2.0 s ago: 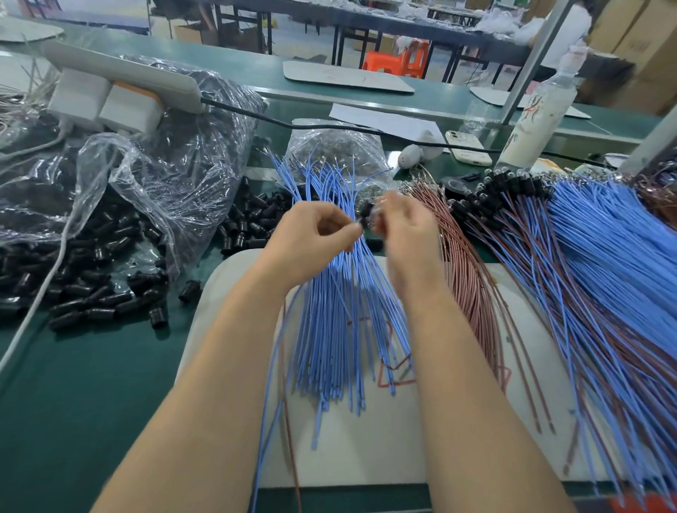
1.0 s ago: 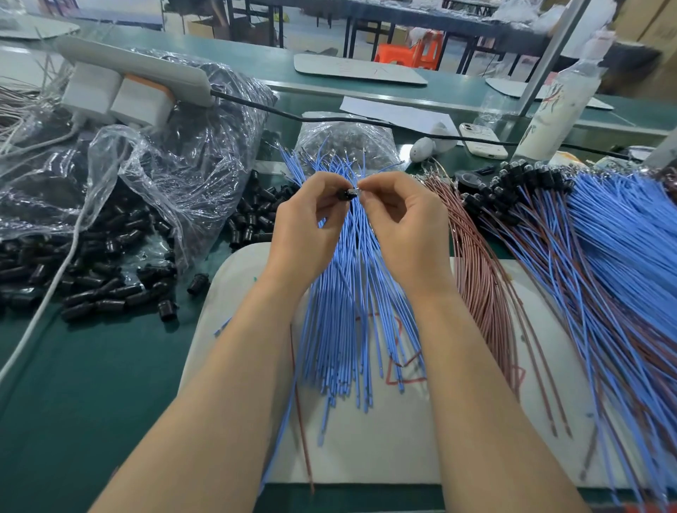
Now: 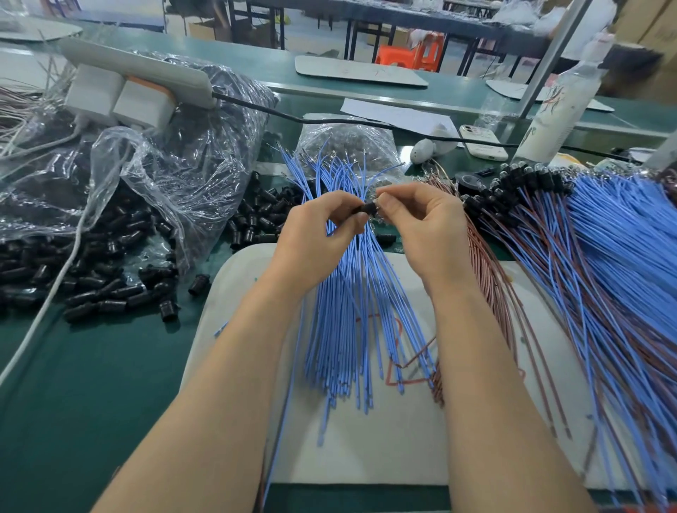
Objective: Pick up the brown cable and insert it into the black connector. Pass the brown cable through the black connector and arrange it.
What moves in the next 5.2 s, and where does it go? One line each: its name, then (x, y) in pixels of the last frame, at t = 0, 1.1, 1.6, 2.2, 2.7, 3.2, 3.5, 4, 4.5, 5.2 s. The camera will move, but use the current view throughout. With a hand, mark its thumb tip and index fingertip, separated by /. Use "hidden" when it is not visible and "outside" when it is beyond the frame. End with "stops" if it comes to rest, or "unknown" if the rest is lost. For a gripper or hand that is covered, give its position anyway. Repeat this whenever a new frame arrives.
black connector with blue and brown cables attached: (367, 208) (444, 1) (565, 226) hidden hidden hidden hidden hidden hidden hidden
blue cable: hidden hidden hidden hidden (303, 371) (303, 371) (303, 371) (298, 351) (386, 193) (459, 181)
left hand: (364, 212)/(369, 213) (449, 7)/(445, 14) (584, 226)/(586, 240) (369, 162)/(385, 150) (216, 138)/(229, 128) (250, 150)/(261, 140) (296, 173)/(304, 184) (275, 162)/(279, 167) (350, 182)/(350, 188) (347, 202)/(345, 190)
right hand: (380, 197)/(376, 191) (404, 160)/(360, 179) (593, 260)/(586, 261) (388, 194)/(384, 191) (273, 218)/(279, 207) (272, 215)/(272, 208) (300, 182)/(304, 185) (297, 255)/(303, 241) (402, 171)/(401, 166) (445, 183)/(437, 185)

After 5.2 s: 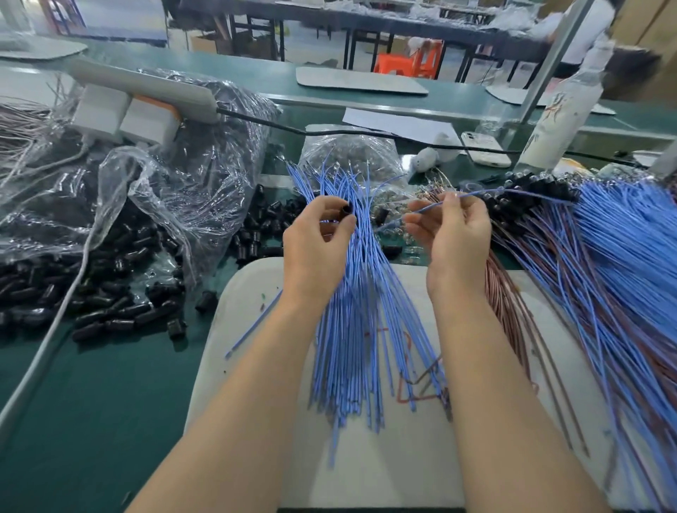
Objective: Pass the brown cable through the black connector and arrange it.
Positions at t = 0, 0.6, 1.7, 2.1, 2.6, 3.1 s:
black connector: (346, 209) (344, 222) (365, 225) (365, 229) (371, 217) (385, 224)
blue cable: (465, 194) (459, 192) (444, 191) (446, 198) (449, 193) (435, 191)
left hand: (352, 215)/(350, 204) (345, 227)/(350, 215) (374, 229)/(371, 228) (372, 231)/(366, 229) (372, 214)/(376, 227) (376, 227)/(387, 237)
right hand: (451, 195)/(443, 197) (478, 185)/(470, 183) (390, 198)/(380, 209) (385, 191)/(371, 197) (395, 187)/(369, 199) (389, 207)/(379, 211)

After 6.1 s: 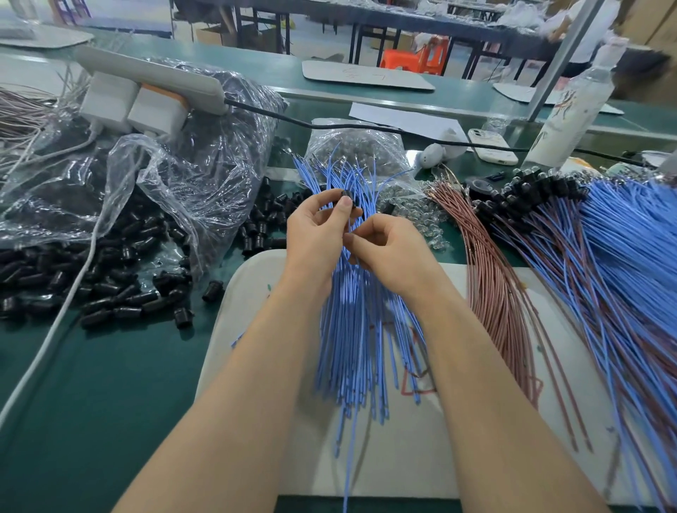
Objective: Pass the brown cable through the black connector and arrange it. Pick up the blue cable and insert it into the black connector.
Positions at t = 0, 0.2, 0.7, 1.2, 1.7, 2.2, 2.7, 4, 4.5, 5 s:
black connector: (344, 198) (345, 197) (363, 204) (353, 200) (360, 207) (355, 204) (333, 204) (379, 212) (319, 176) (397, 228)
blue cable: (353, 423) (354, 423) (355, 424) (355, 428) (354, 425) (355, 428) (348, 412) (324, 379) (322, 382) (331, 390)
brown cable: hidden hidden hidden hidden hidden hidden hidden hidden (433, 290) (462, 215)
left hand: (346, 200)/(346, 194) (348, 201)/(350, 190) (366, 209)/(364, 210) (355, 205)/(355, 208) (361, 213)/(362, 217) (355, 211)/(359, 214) (334, 205)/(338, 206) (373, 212)/(383, 216) (319, 186)/(324, 182) (392, 232)/(399, 230)
right hand: (333, 236)/(344, 244) (334, 231)/(340, 238) (351, 227)/(354, 234) (342, 227)/(346, 235) (349, 225)/(352, 233) (349, 224)/(352, 235) (359, 215)/(354, 227) (422, 196)/(415, 192) (406, 215)/(393, 217) (487, 187)/(478, 186)

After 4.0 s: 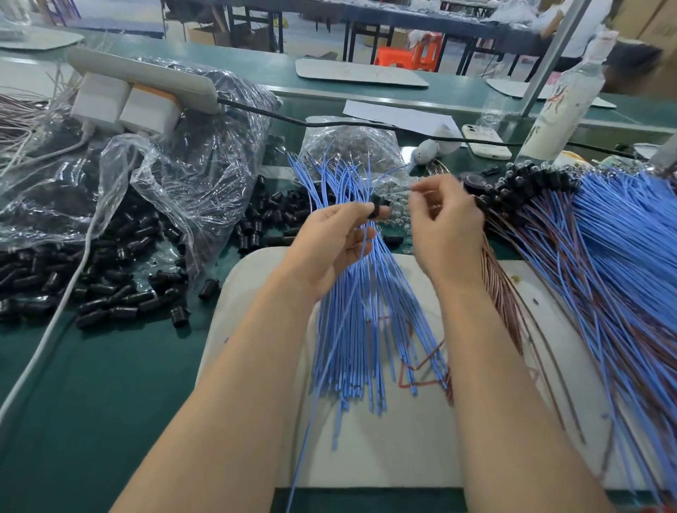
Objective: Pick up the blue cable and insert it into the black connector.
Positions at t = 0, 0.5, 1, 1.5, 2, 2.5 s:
black connector: (374, 208) (313, 173) (392, 224) (362, 202) (371, 211) (374, 210)
blue cable: (323, 376) (321, 379) (330, 386) (311, 393) (306, 399) (302, 390)
brown cable: hidden (430, 285) (457, 210) (424, 185) (433, 185) (420, 185)
left hand: (368, 209)/(378, 212) (314, 184)/(319, 179) (388, 228)/(394, 226) (359, 208)/(360, 204) (366, 214)/(371, 209) (370, 211)/(377, 204)
right hand: (416, 192)/(410, 187) (401, 211)/(388, 213) (481, 182)/(472, 180) (406, 193)/(402, 189) (447, 174)/(445, 174) (384, 200)/(385, 205)

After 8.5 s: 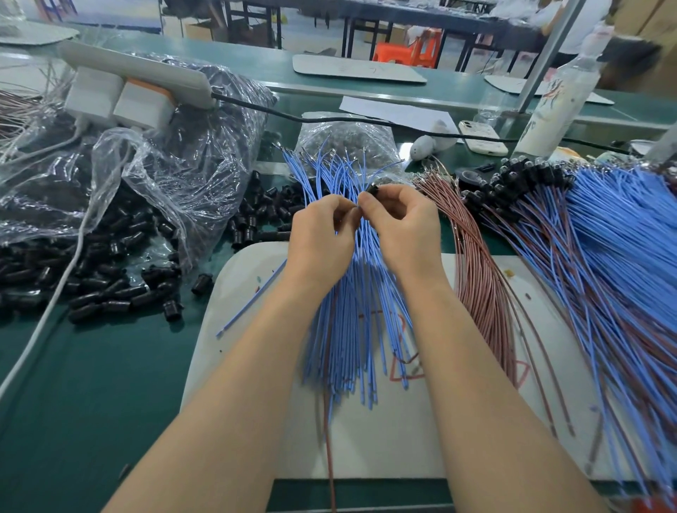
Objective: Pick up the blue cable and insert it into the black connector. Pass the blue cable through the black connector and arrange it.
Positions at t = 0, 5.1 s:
black connector: (372, 191) (359, 199)
right hand: (359, 193)/(367, 192) (367, 218)/(357, 223)

